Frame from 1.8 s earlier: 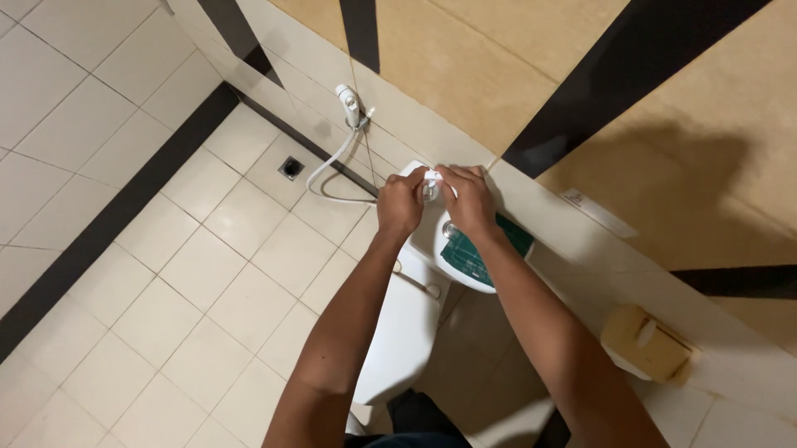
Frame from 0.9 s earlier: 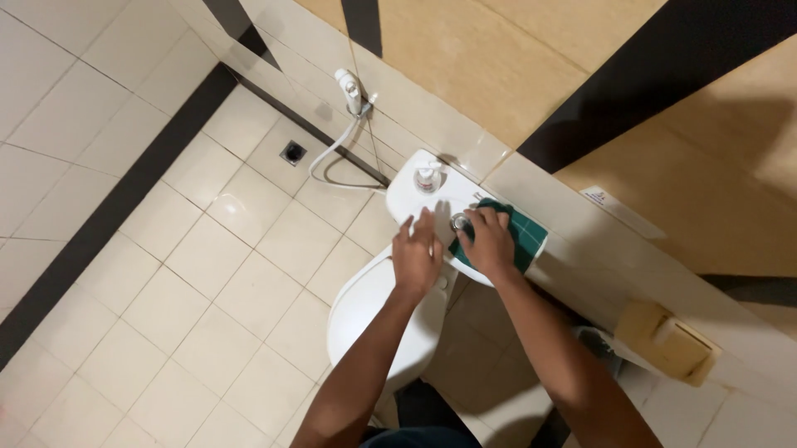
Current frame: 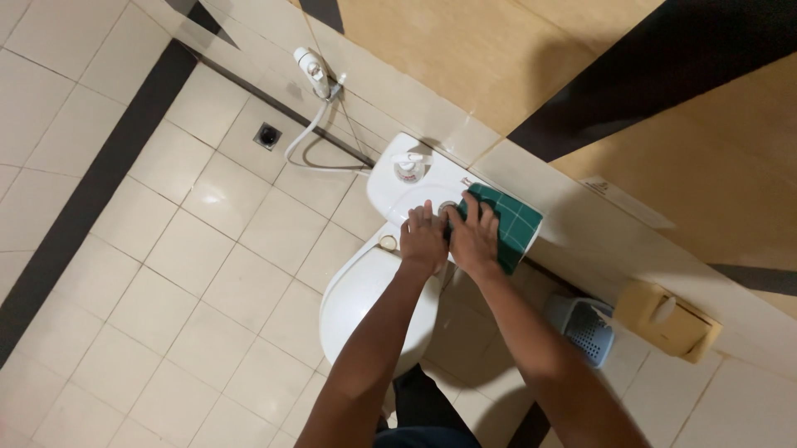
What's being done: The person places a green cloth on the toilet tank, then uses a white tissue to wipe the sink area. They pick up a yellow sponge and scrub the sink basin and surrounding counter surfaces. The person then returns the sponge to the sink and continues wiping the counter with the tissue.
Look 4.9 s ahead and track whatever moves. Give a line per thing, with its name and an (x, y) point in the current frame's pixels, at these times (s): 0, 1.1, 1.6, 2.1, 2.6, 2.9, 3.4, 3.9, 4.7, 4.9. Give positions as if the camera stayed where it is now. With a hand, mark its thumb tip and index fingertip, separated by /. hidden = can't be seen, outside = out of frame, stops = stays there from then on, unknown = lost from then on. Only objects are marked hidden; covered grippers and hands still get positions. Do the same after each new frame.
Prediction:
left hand: (444, 240)/(443, 209) (435, 238)/(440, 213) (432, 233)/(435, 205) (435, 232)/(437, 200) (421, 239)/(419, 205) (407, 249)/(403, 214) (377, 288)/(377, 250) (352, 320)/(356, 280) (400, 400)/(409, 362) (417, 438)/(428, 402)
right hand: (457, 234)/(448, 211) (457, 237)/(444, 217) (450, 228)/(440, 210) (455, 232)/(440, 200) (451, 229)/(460, 194) (448, 254)/(461, 217) (434, 297)/(452, 264) (419, 340)/(441, 304) (452, 425)/(485, 396) outside/(502, 442)

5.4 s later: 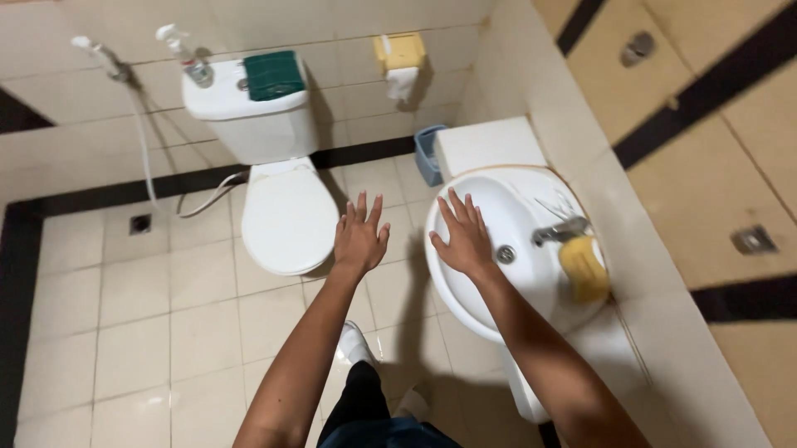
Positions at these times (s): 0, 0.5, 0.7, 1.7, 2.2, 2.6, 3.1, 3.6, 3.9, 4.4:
yellow sponge: (583, 268) (583, 268) (583, 268) (583, 268) (583, 268) (580, 273) (580, 279) (576, 359) (570, 368) (582, 355)
left hand: (386, 227)/(378, 196) (481, 268)/(483, 235) (517, 287)/(523, 254) (552, 322)/(565, 293) (563, 313)/(571, 283) (563, 310)/(571, 281) (561, 314)/(572, 286) (560, 362)/(571, 337) (557, 371)/(568, 342) (568, 363)/(588, 340)
right hand: (433, 235)/(441, 198) (522, 298)/(541, 264) (550, 318)/(575, 287) (573, 345)/(599, 320) (573, 315)/(602, 288) (572, 304)/(593, 279) (582, 309)/(598, 284) (578, 389)/(599, 357) (563, 387)/(593, 363) (570, 374)/(594, 350)

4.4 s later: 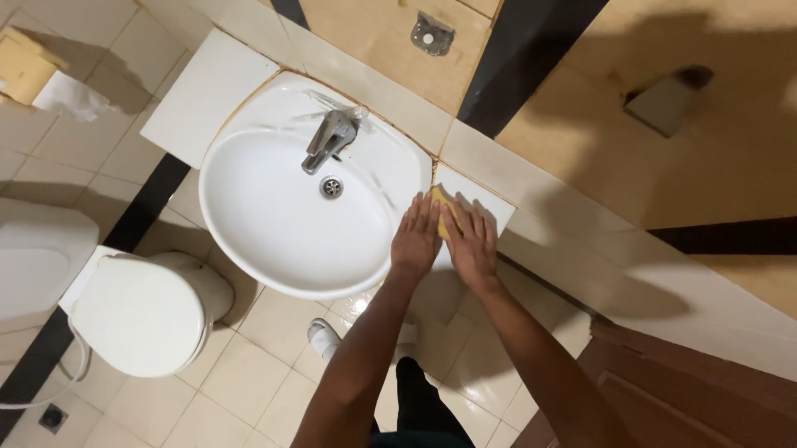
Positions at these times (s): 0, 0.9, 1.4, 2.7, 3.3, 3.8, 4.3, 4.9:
yellow sponge: (445, 214) (451, 185) (443, 187) (423, 253) (418, 277) (423, 240) (427, 194) (414, 240)
left hand: (436, 234)/(436, 200) (441, 194)/(438, 165) (438, 203)/(434, 177) (425, 271)/(414, 244) (426, 294)/(407, 271) (429, 260)/(411, 236) (434, 210)/(419, 186) (430, 254)/(409, 236)
right hand: (446, 240)/(445, 206) (456, 202)/(449, 173) (449, 212)/(442, 186) (437, 272)/(422, 252) (436, 292)/(416, 280) (438, 254)/(420, 244) (442, 207)/(427, 193) (439, 247)/(419, 236)

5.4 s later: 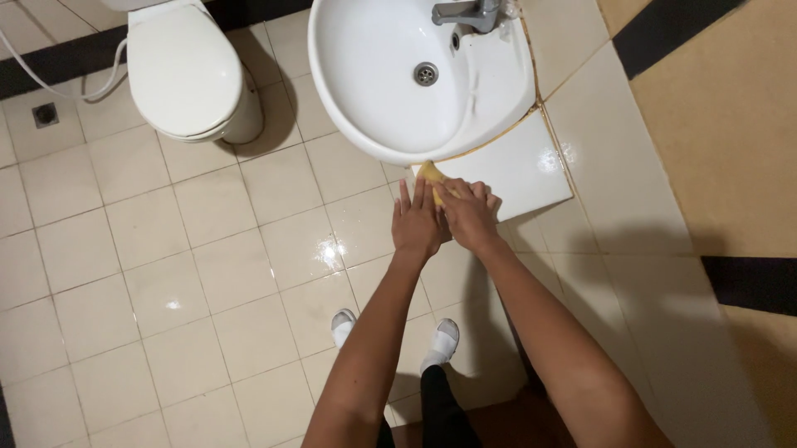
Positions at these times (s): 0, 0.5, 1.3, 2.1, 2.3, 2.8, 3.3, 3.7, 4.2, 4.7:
yellow sponge: (435, 185) (436, 207) (434, 191) (435, 181) (436, 180) (436, 181) (436, 178) (428, 174) (434, 198) (439, 204)
left hand: (439, 208)/(426, 181) (442, 231)/(427, 205) (441, 217)/(429, 187) (439, 194)/(428, 164) (440, 193)/(428, 164) (440, 194)/(430, 163) (437, 189)/(429, 159) (439, 200)/(423, 165) (442, 225)/(431, 192) (449, 227)/(435, 196)
right hand: (444, 207)/(433, 185) (452, 229)/(437, 211) (448, 222)/(438, 190) (446, 196)/(435, 163) (447, 196)/(436, 163) (445, 192)/(438, 162) (445, 190)/(436, 158) (442, 197)/(432, 171) (458, 219)/(439, 194) (464, 224)/(445, 200)

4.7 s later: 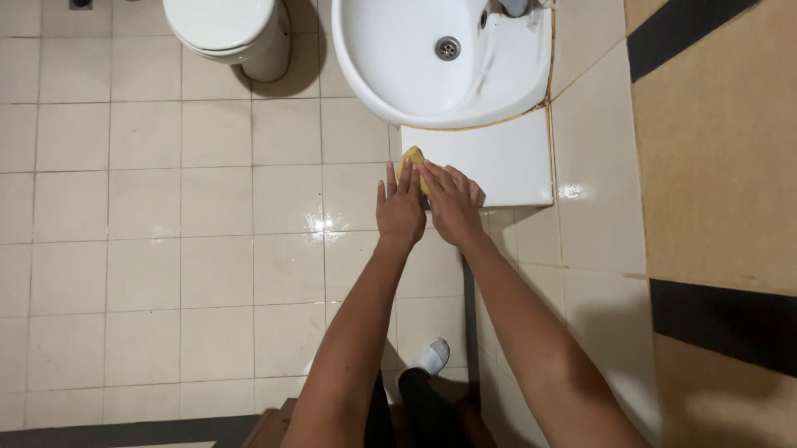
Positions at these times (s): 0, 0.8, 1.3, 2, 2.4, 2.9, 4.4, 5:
yellow sponge: (415, 172) (435, 140) (433, 148) (445, 160) (486, 142) (485, 157) (514, 140) (491, 163)
left hand: (420, 198)/(414, 164) (441, 160)/(433, 127) (441, 173)/(433, 137) (450, 180)/(442, 149) (464, 176)/(449, 139) (450, 168)/(433, 146) stops
right hand: (434, 196)/(420, 167) (450, 167)/(440, 132) (448, 173)/(442, 141) (465, 183)/(448, 159) (496, 169)/(496, 134) (488, 187)/(495, 151) (509, 168)/(527, 134) (488, 196)/(500, 159)

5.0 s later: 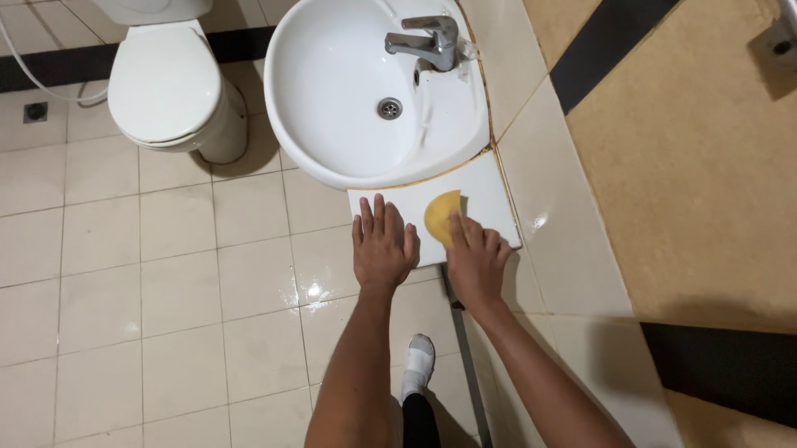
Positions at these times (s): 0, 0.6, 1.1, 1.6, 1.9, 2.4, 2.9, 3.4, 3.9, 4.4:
yellow sponge: (446, 219) (440, 201) (461, 174) (465, 202) (484, 163) (417, 224) (390, 201) (385, 250) (396, 271) (382, 238)
left hand: (409, 228)/(387, 204) (407, 227)/(390, 202) (405, 228)/(391, 201) (403, 229)/(390, 202) (404, 231)/(391, 202) (387, 230)/(376, 201) (381, 217)/(381, 182) (372, 254)/(369, 222) (389, 281)/(391, 242) (399, 251)/(375, 210)
right hand: (449, 252)/(453, 214) (444, 232)/(447, 195) (462, 206)/(468, 168) (468, 236)/(476, 198) (480, 184)/(494, 156) (423, 253)/(425, 219) (409, 229)/(394, 196) (384, 270)/(369, 249) (421, 253)/(421, 226) (433, 221)/(440, 191)

